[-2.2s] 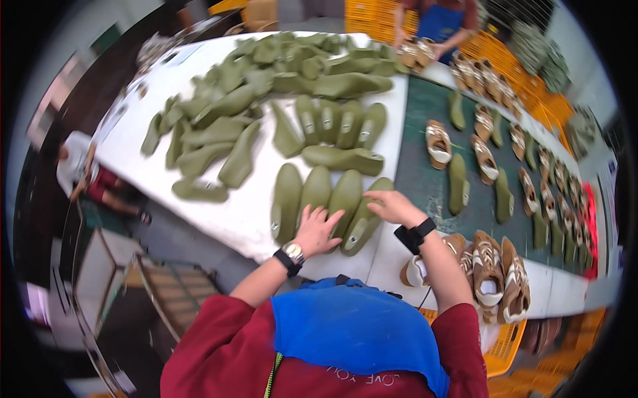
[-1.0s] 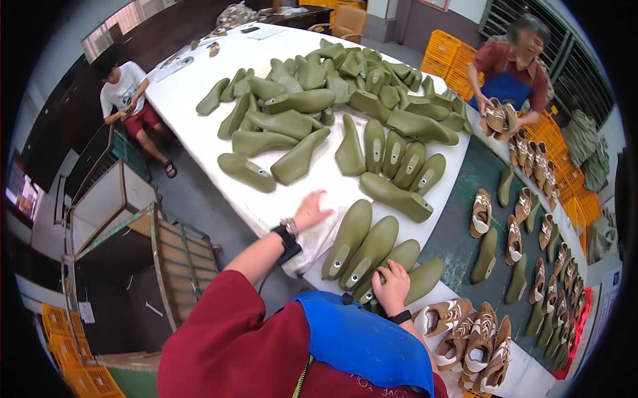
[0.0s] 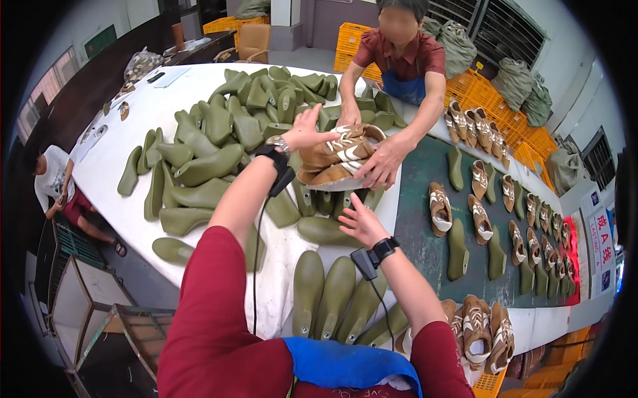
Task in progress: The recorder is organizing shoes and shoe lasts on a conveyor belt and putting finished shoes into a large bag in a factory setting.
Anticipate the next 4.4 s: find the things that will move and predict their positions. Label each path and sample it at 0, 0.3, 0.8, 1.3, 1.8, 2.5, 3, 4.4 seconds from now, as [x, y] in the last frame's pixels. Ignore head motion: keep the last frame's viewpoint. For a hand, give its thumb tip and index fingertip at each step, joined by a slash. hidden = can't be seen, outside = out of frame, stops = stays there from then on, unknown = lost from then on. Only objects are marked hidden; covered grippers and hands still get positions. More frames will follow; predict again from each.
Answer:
bunch of brown sneakers: [339, 157] [358, 168] [434, 225] [444, 344] [443, 340] [438, 336] [447, 337] [429, 335]
brown sneaker with white stripes: hidden hidden hidden [410, 232] [410, 232] [421, 199] [494, 244] [445, 337]
left hand: [337, 140]/[317, 104] [356, 161]/[352, 155] [391, 253]/[398, 198] [447, 339]/[473, 343] [432, 326]/[463, 314] [419, 231]/[430, 212] [471, 263]/[477, 236] [300, 356]/[302, 337]
right hand: [353, 194]/[349, 202] [371, 178]/[358, 184] [399, 278]/[395, 250] [404, 334]/[395, 328] [431, 385]/[448, 369] [438, 370]/[452, 357] [464, 361]/[482, 343] [346, 337]/[350, 318]

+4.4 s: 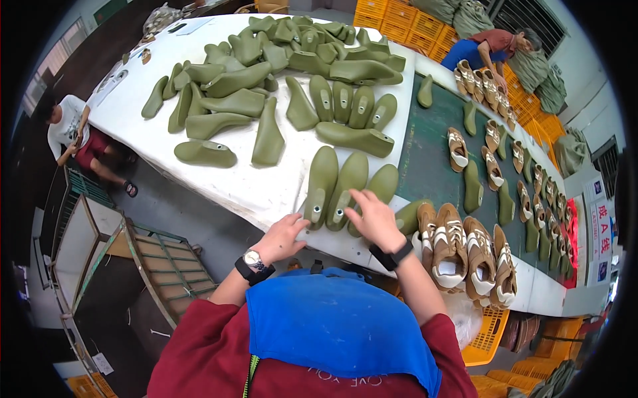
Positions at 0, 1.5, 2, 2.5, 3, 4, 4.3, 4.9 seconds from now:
brown sneaker with white stripes: [450, 246] [450, 246] [450, 246] [450, 246] [450, 246] [450, 246] [442, 243] [443, 216]
green shoe last: [355, 138] [341, 134] [418, 154] [421, 160] [433, 152] stops
left hand: [303, 244]/[306, 222] [236, 181]/[219, 181] [234, 184]/[216, 185] [235, 182]/[217, 183] stops
right hand: [350, 212]/[353, 193] [367, 150]/[372, 140] [432, 178]/[439, 169] [419, 181]/[429, 176] [428, 167]/[433, 158] [443, 291]/[439, 268] [430, 286]/[440, 273] [481, 252]/[459, 233]

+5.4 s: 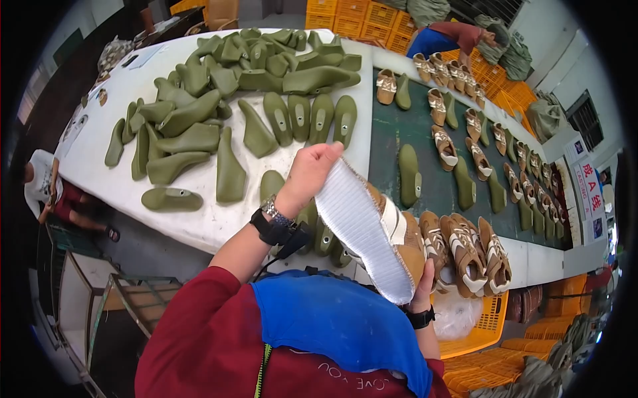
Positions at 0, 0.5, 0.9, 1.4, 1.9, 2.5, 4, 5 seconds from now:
brown sneaker with white stripes: [369, 227] [385, 171] [394, 134] [399, 130] stops
green shoe last: [229, 167] [229, 167] [229, 167] [229, 167] [229, 167] [234, 173] [265, 195] [265, 195]
green shoe last: [175, 166] [175, 166] [175, 166] [175, 166] [175, 166] [175, 166] [181, 167] [214, 196]
green shoe last: [189, 113] [189, 113] [189, 113] [189, 113] [189, 113] [189, 113] [189, 113] [202, 153]
green shoe last: [342, 254] [342, 254] [342, 254] [342, 254] [363, 218] [370, 216] stops
left hand: [338, 149]/[343, 162] [329, 188]/[327, 176] [314, 243]/[319, 219] [303, 230]/[301, 202] [298, 228]/[285, 201] [254, 191]/[234, 174] [187, 176]/[176, 161] [209, 153]/[202, 146]
right hand: [430, 259]/[397, 246] [401, 181]/[400, 184] [390, 148]/[392, 141] [358, 165]/[356, 155] [337, 233]/[355, 211] [334, 232]/[354, 217] [346, 238]/[361, 227] [340, 236]/[358, 228]

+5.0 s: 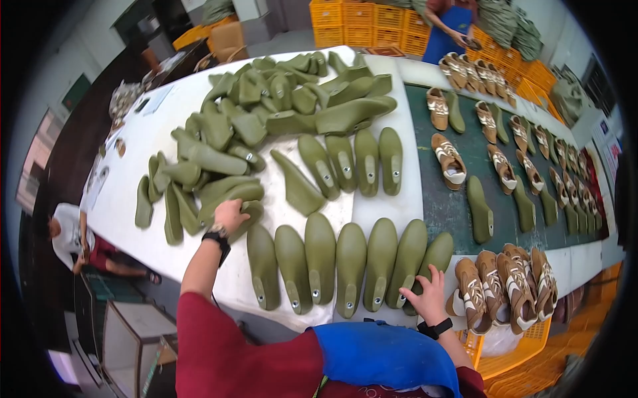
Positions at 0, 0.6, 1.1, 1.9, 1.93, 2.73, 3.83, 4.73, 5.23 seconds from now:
green shoe last: [240, 219] [350, 124] [392, 135] stops
green shoe last: [233, 197] [233, 197] [233, 197] [244, 203] [245, 205] [233, 234] [330, 235] stops
left hand: [248, 215]/[238, 208] [323, 128]/[323, 129] [324, 144]/[321, 137] [222, 222]/[218, 214] [225, 224]/[220, 217] [220, 249]/[228, 247] [287, 270]/[267, 260] [261, 282]/[247, 275] [258, 275]/[240, 266]
right hand: [402, 293]/[419, 281] [396, 294]/[416, 281] [397, 294]/[415, 280] [408, 290]/[422, 278] [409, 290]/[423, 278] [399, 288]/[416, 276] [410, 278]/[419, 266] [409, 284]/[414, 267] [411, 305]/[425, 277]

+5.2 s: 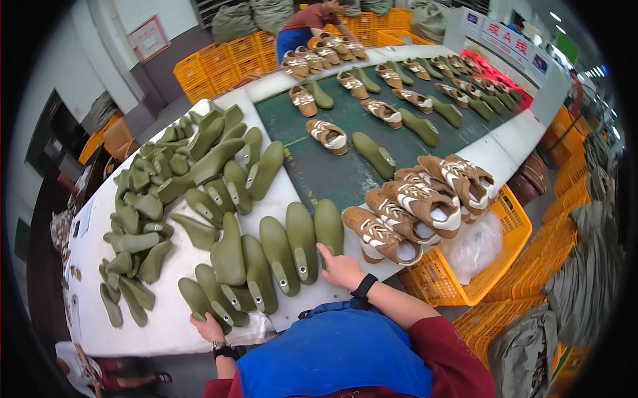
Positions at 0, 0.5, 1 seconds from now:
left hand: [205, 314]/[190, 314] [226, 294]/[205, 283] [275, 293]/[257, 276]
right hand: [325, 273]/[321, 244] [328, 271]/[323, 250] [319, 279]/[313, 258]

